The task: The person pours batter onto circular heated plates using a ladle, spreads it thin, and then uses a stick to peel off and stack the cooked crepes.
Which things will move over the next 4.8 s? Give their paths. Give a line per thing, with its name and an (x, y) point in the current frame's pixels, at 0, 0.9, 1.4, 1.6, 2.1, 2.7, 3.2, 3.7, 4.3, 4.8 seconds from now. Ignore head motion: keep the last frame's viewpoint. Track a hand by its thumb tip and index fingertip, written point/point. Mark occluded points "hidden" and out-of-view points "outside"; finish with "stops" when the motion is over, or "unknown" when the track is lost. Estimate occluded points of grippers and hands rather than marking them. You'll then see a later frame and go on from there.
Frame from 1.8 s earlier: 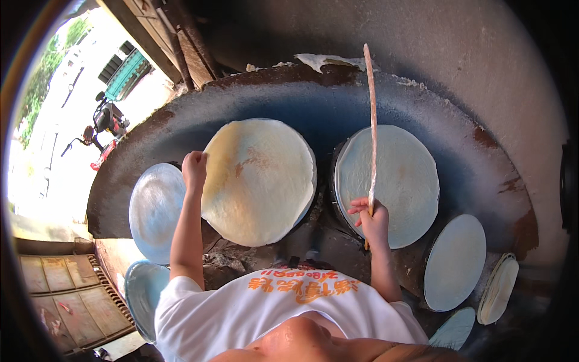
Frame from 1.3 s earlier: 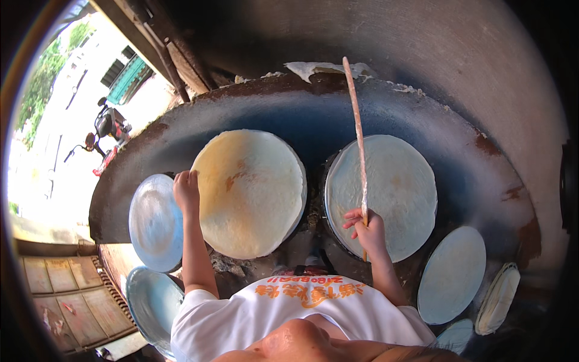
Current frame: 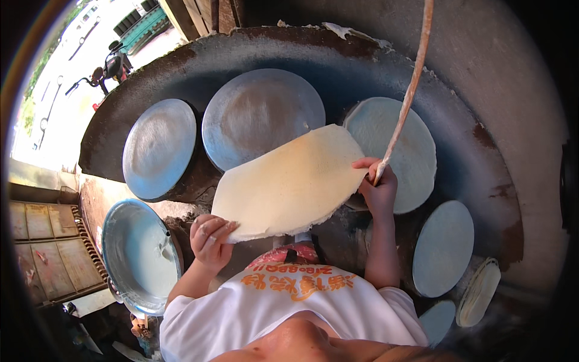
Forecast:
long flat wooden spreader stick: (410, 95) (511, 305) (491, 329) (492, 322) (485, 309) (488, 219) (475, 153) (503, 191) outside outside
round crepe with brown spots: (288, 185) (480, 279) (491, 296) (486, 288) (480, 304) stops
pale round crepe: (394, 154) (394, 154) (394, 154) (394, 154) (379, 157) (391, 165) (429, 177) (445, 211) (446, 346) outside
left hand: (231, 237)/(234, 225) (515, 266)/(518, 260) (489, 283)/(490, 285) (484, 271)/(488, 272) (353, 120)/(349, 106) (368, 121)/(362, 121) (418, 158)/(417, 154) (419, 217)/(423, 214) (485, 338)/(486, 336) outside
right hand: (358, 179)/(361, 172) (486, 310)/(485, 317) (476, 322)/(475, 323) (472, 319)/(473, 317) (456, 318)/(458, 313) (465, 249)/(466, 243) (459, 175)/(461, 177) (483, 204)/(488, 206) outside outside

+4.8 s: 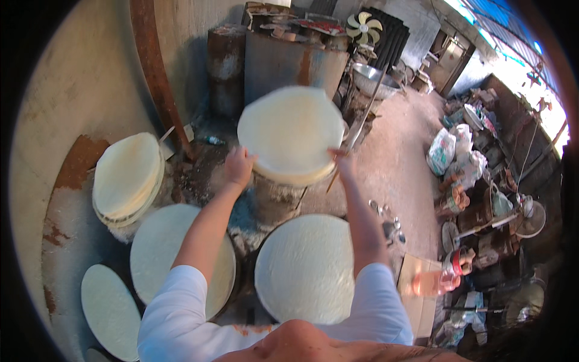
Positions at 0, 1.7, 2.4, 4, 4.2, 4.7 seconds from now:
long flat wooden spreader stick: (358, 129) outside hidden hidden hidden hidden
left hand: (257, 157)/(246, 158) outside unknown
right hand: (330, 153)/(331, 150) outside outside unknown

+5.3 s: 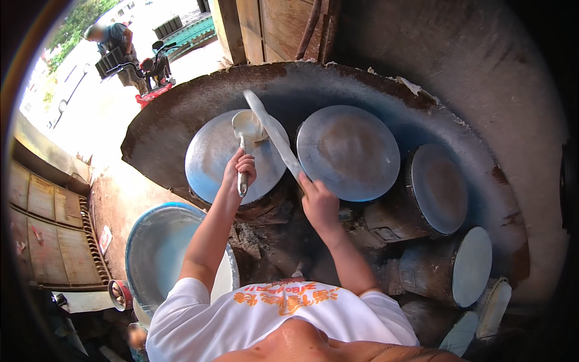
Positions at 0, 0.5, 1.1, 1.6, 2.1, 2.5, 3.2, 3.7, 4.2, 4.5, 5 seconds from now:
long flat wooden spreader stick: (280, 145) (304, 115) (268, 145) (268, 148) (270, 144) (272, 141) (226, 149) (236, 154) (235, 142) (267, 149) (271, 173)
metal ladle: (242, 149) (247, 144) (224, 134) (201, 151) (189, 156) (191, 157) (180, 173) (175, 194) (182, 200) (200, 208) (204, 217)
left hand: (241, 147)/(238, 160) (242, 166)/(244, 146) (224, 152)/(224, 134) (199, 154)/(198, 154) (185, 167)/(185, 161) (189, 164)/(193, 168) (181, 184)/(180, 174) (185, 198)/(174, 191) (194, 205)/(179, 198) (217, 222)/(202, 212) (222, 239)/(208, 221)
right hand: (308, 193)/(300, 174) (336, 116)/(325, 114) (286, 181)/(285, 170) (275, 173)/(273, 162) (269, 153)/(263, 147) (293, 172)/(286, 163) (257, 158)/(246, 155) (271, 153)/(260, 150) (270, 143)/(257, 141) (288, 158)/(278, 152) (290, 195)/(282, 188)

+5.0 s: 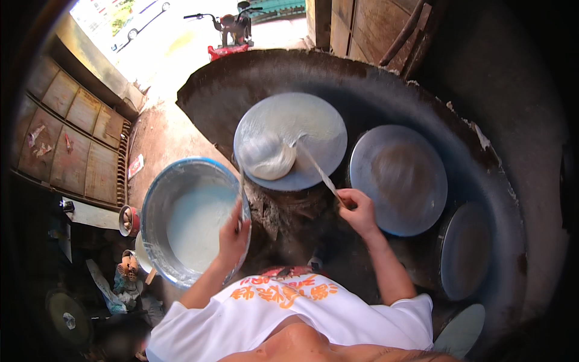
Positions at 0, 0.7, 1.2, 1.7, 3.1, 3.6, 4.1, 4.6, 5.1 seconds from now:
long flat wooden spreader stick: (321, 173) (290, 179) (323, 169) (315, 153) (305, 170) (439, 264) (448, 302) (473, 283) (470, 290)
metal ladle: (241, 190) (175, 187) (217, 175) (278, 149) (275, 133) (490, 229) (469, 283) (483, 250) (477, 230)
left hand: (250, 217)/(243, 196) (186, 213)/(179, 184) (224, 204)/(216, 174) (288, 178)/(280, 148) (273, 122)/(258, 142) (491, 219)/(475, 233) (467, 284)/(475, 280) (473, 253)/(483, 252) (474, 236)/(479, 228)
right hand: (331, 201)/(327, 192) (280, 189)/(286, 183) (321, 194)/(324, 185) (337, 183)/(339, 176) (310, 200)/(315, 189) (401, 304)/(413, 296) (430, 304)/(437, 303) (450, 293)/(459, 291) (448, 297)/(458, 294)

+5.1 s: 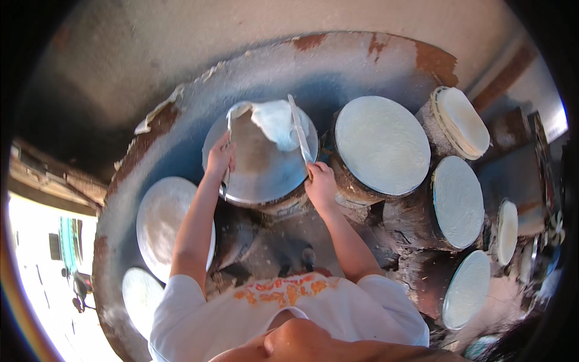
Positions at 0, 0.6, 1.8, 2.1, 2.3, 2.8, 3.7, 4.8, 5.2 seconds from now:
long flat wooden spreader stick: (303, 145) (264, 134) (261, 127) (259, 154) (257, 155) (299, 136) (267, 195) (304, 159) (319, 145)
metal ladle: (229, 140) (201, 149) (265, 197) (271, 207) (268, 215) (244, 214) (177, 261) (264, 171) (260, 160)
left hand: (233, 147)/(230, 133) (199, 161)/(201, 148) (281, 229)/(266, 209) (291, 239)/(274, 219) (288, 244)/(271, 224) (263, 228)/(241, 212) (196, 285)/(173, 255) (279, 200)/(259, 168) (255, 154)/(252, 164)
right hand: (305, 179)/(303, 164) (285, 156)/(277, 148) (290, 133)/(279, 131) (296, 141)/(283, 140) (294, 143)/(280, 142) (325, 146)/(315, 141) (264, 211)/(268, 204) (326, 175)/(323, 165) (334, 168)/(331, 163)

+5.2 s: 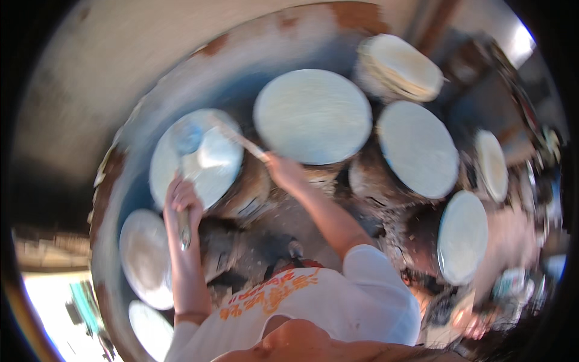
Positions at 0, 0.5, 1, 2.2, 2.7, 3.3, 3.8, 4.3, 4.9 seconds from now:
long flat wooden spreader stick: (250, 147) (245, 190) (231, 196) (169, 252) (156, 247) (146, 240) (150, 246) (132, 245) (157, 257)
metal ladle: (182, 179) (202, 194) (145, 240) (139, 257) (133, 281) (129, 291) (153, 307) (171, 308) (186, 328)
left hand: (178, 175)/(175, 185) (204, 186)/(202, 197) (141, 246)/(149, 259) (142, 259)/(134, 249) (141, 284)/(131, 275) (147, 300)/(134, 293) (171, 313)/(156, 307) (194, 321)/(176, 313) (204, 335)/(189, 330)
right hand: (270, 164)/(268, 160) (263, 205)/(260, 199) (250, 212)/(248, 199) (185, 268)/(176, 260) (178, 259)/(169, 253) (169, 246)/(161, 244) (159, 240)/(154, 241) (153, 238)/(147, 241) (167, 229)/(161, 236)

